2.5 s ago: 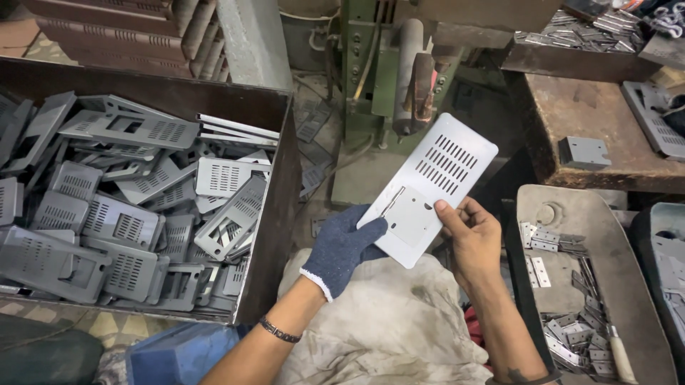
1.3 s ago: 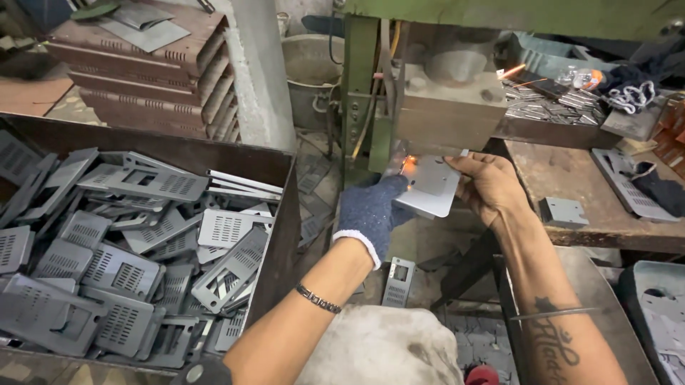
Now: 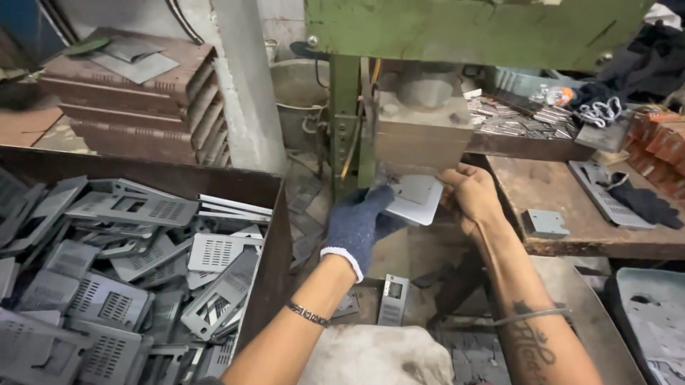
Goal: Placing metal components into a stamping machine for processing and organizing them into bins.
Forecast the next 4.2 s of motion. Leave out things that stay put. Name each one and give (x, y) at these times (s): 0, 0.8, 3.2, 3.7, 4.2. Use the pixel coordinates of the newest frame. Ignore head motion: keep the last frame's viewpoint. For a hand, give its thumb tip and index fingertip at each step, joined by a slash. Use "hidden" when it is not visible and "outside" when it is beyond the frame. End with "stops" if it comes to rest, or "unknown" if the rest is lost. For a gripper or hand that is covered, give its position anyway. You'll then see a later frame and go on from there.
gray vented metal panel with square cutout: hidden hidden (191, 229) (175, 218) (293, 233)
left hand: (387, 192)/(390, 187) (385, 195)/(389, 189) (186, 243)/(183, 244) (174, 243)/(179, 226) (282, 256)/(285, 232)

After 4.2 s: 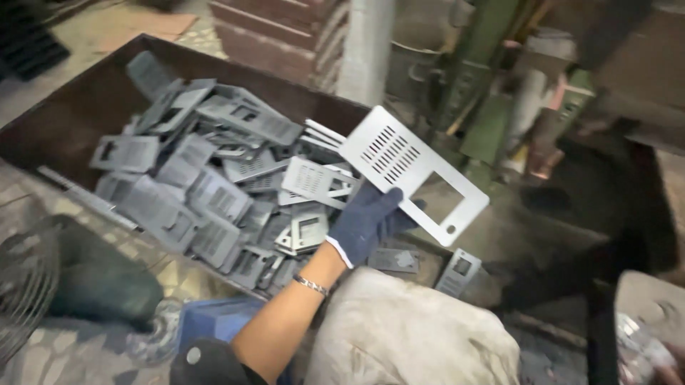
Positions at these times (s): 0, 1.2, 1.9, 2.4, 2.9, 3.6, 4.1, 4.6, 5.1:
gray vented metal panel with square cutout: (412, 174) (488, 211) (485, 204) (495, 200) (497, 186) (506, 172) (541, 124) (532, 125) (527, 128)
small metal hinge: hidden (506, 250) (499, 246) (510, 246) (521, 230) (531, 219) (572, 156) (561, 152) (559, 153)
left hand: (397, 194)/(403, 172) (471, 244)/(479, 228) (469, 235)/(474, 218) (476, 233)/(482, 214) (481, 218)/(486, 203) (490, 209)/(495, 190) (526, 150)/(525, 141) (525, 145)/(516, 139) (485, 125)/(486, 126)

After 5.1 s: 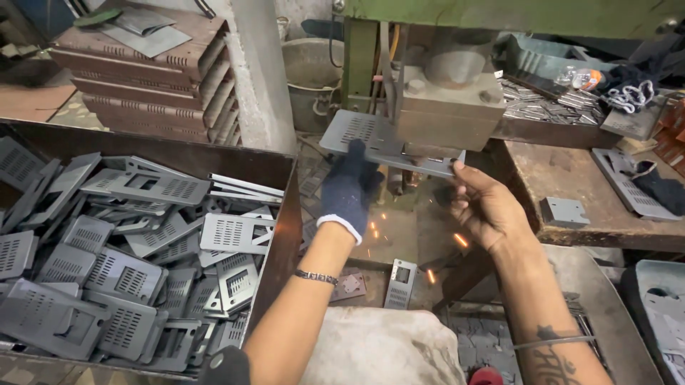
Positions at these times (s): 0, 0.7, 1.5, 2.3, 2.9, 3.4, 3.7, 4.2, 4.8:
gray vented metal panel with square cutout: (392, 143) (405, 143) (401, 139) (382, 142) (363, 133) (349, 323) (373, 381) (371, 304) (411, 275)
small metal hinge: (422, 158) (434, 160) (427, 158) (408, 157) (392, 157) (371, 212) (358, 247) (334, 311) (370, 309)
small gray metal door plate: (566, 210) (566, 210) (566, 210) (566, 210) (566, 210) (566, 210) (573, 220) (581, 205) (525, 241)
left hand: (358, 148)/(362, 147) (366, 144)/(367, 146) (372, 141)/(369, 135) (357, 136)/(357, 132) (336, 150)/(330, 135) (335, 310)/(336, 297) (334, 353)/(342, 339) (307, 341)/(333, 321) (325, 315)/(345, 297)
right hand: (460, 164)/(457, 169) (470, 171)/(473, 178) (463, 173)/(463, 176) (485, 184)/(473, 189) (541, 240)/(533, 243) (584, 224)/(607, 225) (546, 228)/(595, 230) (561, 210)/(598, 212) (523, 244)/(539, 237)

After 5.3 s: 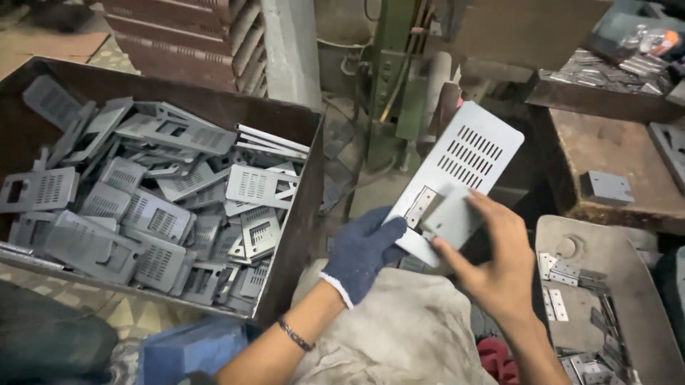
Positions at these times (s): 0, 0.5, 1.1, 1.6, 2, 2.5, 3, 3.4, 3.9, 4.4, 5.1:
gray vented metal panel with square cutout: (452, 184) (458, 196) (444, 227) (449, 221) (452, 217) (453, 217) (498, 189) (484, 127) (480, 131) (480, 120) (479, 132)
small metal hinge: (421, 206) (419, 216) (407, 239) (412, 232) (414, 231) (414, 231) (455, 199) (450, 125) (446, 127) (449, 122) hidden
small gray metal door plate: (452, 217) (446, 229) (431, 254) (438, 247) (440, 246) (441, 245) (485, 215) (480, 136) (482, 134) (487, 129) (490, 129)
left hand: (398, 221)/(406, 212) (404, 239)/(417, 228) (394, 261)/(402, 251) (401, 255)/(407, 247) (404, 254)/(410, 246) (404, 254)/(410, 245) (439, 223)/(444, 212) (445, 143)/(448, 136) stops
right hand: (443, 239)/(483, 195) (439, 249)/(464, 209) (456, 249)/(462, 243) (465, 241)/(469, 241) (466, 240)/(469, 237) (468, 239)/(471, 239) (514, 209)/(517, 208) (509, 125)/(505, 124) (498, 119)/(489, 119) (503, 117)/(500, 116) (512, 118)/(507, 114)

